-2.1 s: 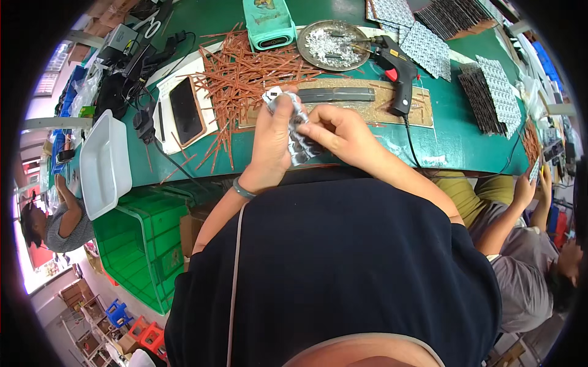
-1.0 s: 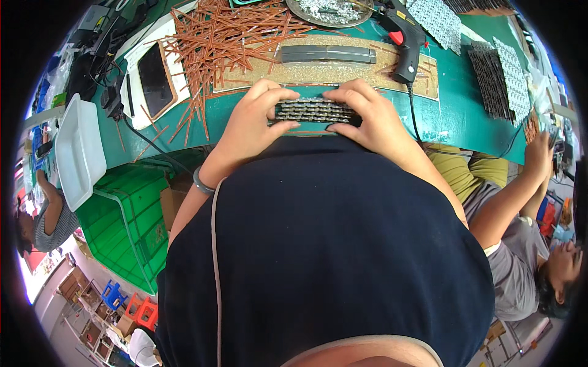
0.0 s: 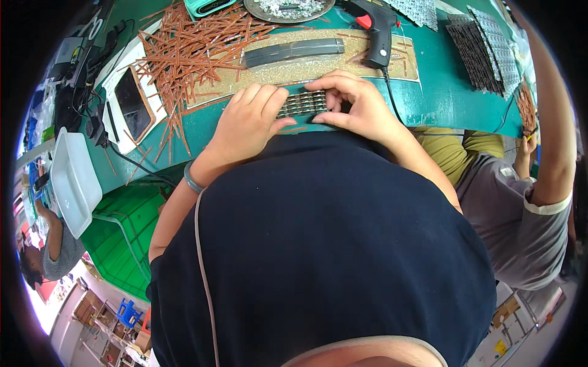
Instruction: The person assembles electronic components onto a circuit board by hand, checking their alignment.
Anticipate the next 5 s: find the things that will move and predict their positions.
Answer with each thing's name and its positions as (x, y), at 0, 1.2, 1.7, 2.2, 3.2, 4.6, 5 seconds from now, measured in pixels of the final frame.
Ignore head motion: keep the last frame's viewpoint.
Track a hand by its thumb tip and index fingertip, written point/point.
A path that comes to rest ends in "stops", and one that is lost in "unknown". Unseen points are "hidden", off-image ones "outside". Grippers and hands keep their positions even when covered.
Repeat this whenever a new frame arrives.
stack of narrow circuit board strips: (301, 104) (288, 39) outside hidden hidden hidden hidden
white circuit board panel: (496, 48) (496, 48) (496, 48) (497, 40) (281, 48) (276, 55) (273, 54)
left hand: (289, 123)/(287, 94) (220, 67)/(251, 61) (248, 94)/(247, 91) (244, 94)/(243, 91) (213, 72)/(224, 37) (175, 74)/(195, 45) (178, 75)/(194, 44)
right hand: (322, 116)/(312, 88) (313, 1)/(305, 11) unknown

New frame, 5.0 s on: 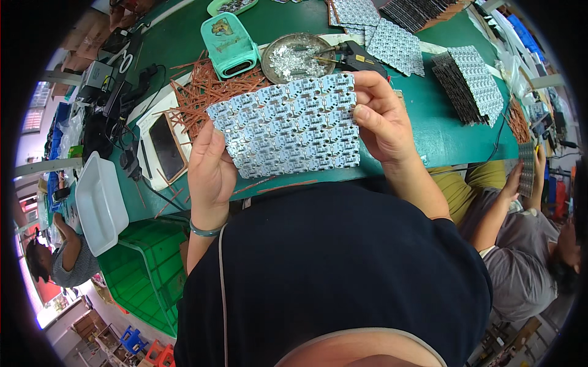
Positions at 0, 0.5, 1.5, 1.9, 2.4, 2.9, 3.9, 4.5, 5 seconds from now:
left hand: (214, 133)/(225, 108) (212, 133)/(225, 110) (218, 125)/(238, 100) (217, 124)/(240, 100) (219, 126)/(235, 104) (220, 125)/(236, 104) (221, 124)/(241, 103) stops
right hand: (355, 110)/(343, 76) (357, 104)/(343, 77) (357, 92)/(344, 61) (351, 91)/(337, 65) (356, 92)/(343, 60) (359, 91)/(345, 60) (354, 90)/(339, 65) (352, 88)/(337, 64) (358, 87)/(343, 64)

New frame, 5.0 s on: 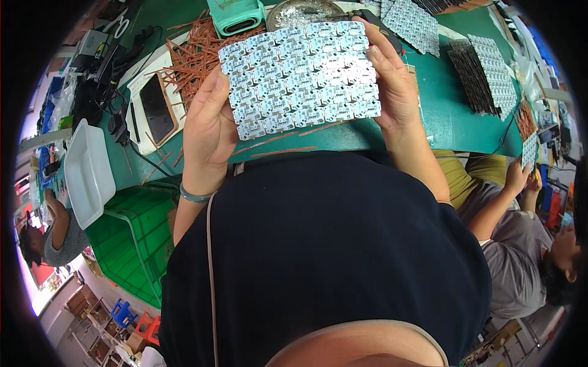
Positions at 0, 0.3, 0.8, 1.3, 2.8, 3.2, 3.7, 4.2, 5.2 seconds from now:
white circuit board panel: (301, 79) (303, 80) (303, 79) (300, 76) (279, 104) (283, 106) (285, 109) (279, 113) (253, 101)
left hand: (221, 76)/(240, 58) (222, 77)/(242, 59) (223, 75)/(243, 58) (223, 76)/(244, 57) (201, 95)/(226, 100) (237, 82)/(254, 78) (244, 83)/(259, 82) (253, 85)/(267, 81) (234, 89)/(262, 79)
right hand: (373, 51)/(358, 28) (374, 50)/(357, 26) (374, 48)/(360, 27) (373, 50)/(353, 35) (318, 78)/(303, 72) (303, 85)/(294, 80) (288, 94)/(282, 88) (291, 76)/(280, 84) (267, 123)/(266, 84)

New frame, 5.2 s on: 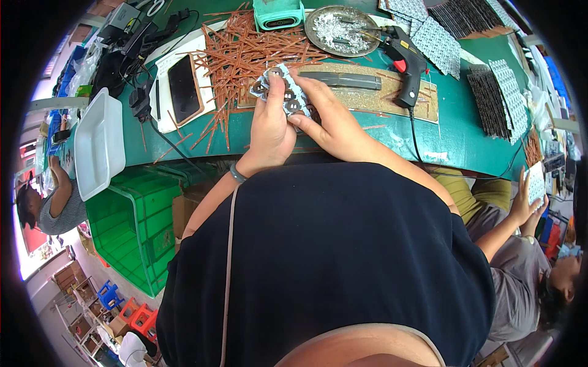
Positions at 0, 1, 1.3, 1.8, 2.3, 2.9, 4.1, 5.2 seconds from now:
white circuit board panel: (287, 94) (316, 119) (319, 120) (326, 116) (332, 120) (323, 126) outside hidden
white circuit board panel: (510, 99) (510, 99) (510, 99) (510, 99) (510, 99) (510, 99) (510, 99) (491, 52)
left hand: (270, 79)/(297, 75) (300, 136)/(301, 113) (300, 135)/(301, 113) (312, 130)/(327, 93) (321, 91)/(355, 119) (323, 91)/(350, 123) (287, 120)/(285, 117) (290, 72)/(318, 73)
right hand: (297, 116)/(301, 79) (345, 133)/(339, 111) (346, 134)/(343, 112) (334, 134)/(334, 106) (344, 69)/(325, 100) (340, 75)/(325, 97) (464, 27)/(479, 17) (486, 88)/(490, 78)

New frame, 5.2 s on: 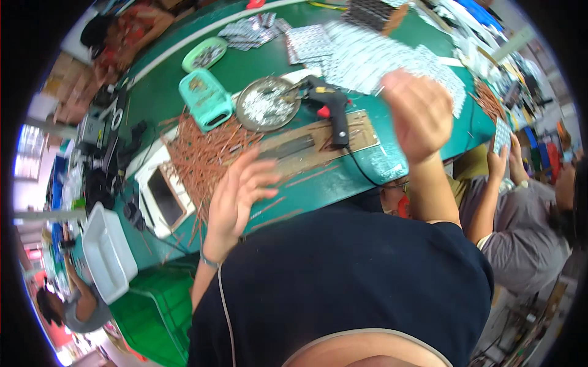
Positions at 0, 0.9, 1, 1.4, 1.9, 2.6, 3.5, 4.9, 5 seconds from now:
white circuit board panel: (381, 60) (276, 169) (275, 169) (273, 167) (275, 164) (274, 168) (272, 167) (273, 163) (273, 162)
left hand: (235, 167)/(259, 155) (224, 183)/(232, 157) (222, 183)/(229, 157) (216, 184)/(224, 158) unknown
right hand: (395, 96)/(392, 86) (333, 131)/(325, 101) (334, 131)/(325, 101) (332, 134)/(321, 103) (330, 134)/(319, 102) (329, 128)/(317, 100) (325, 127)/(314, 102) stops

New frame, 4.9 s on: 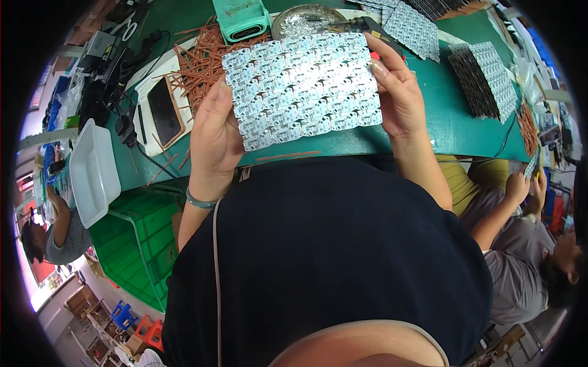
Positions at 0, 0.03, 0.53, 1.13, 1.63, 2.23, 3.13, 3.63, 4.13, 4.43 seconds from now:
white circuit board panel: (304, 90) (305, 90) (305, 88) (307, 89) (305, 88) (304, 89) (293, 96) (267, 75) (258, 76) (259, 75)
black soldering gun with red trigger: (375, 29) (375, 29) (375, 29) (375, 29) (375, 29) (375, 29) (375, 29) (383, 47) (434, 34) (421, 60)
right hand: (375, 69)/(365, 42) (375, 69)/(365, 42) (379, 69)/(372, 40) (376, 72)/(369, 43) (375, 71)/(368, 40) (372, 72)/(364, 44) (358, 80)/(352, 56) (372, 68)/(402, 61) (417, 64)/(425, 51) (410, 113)/(408, 70)

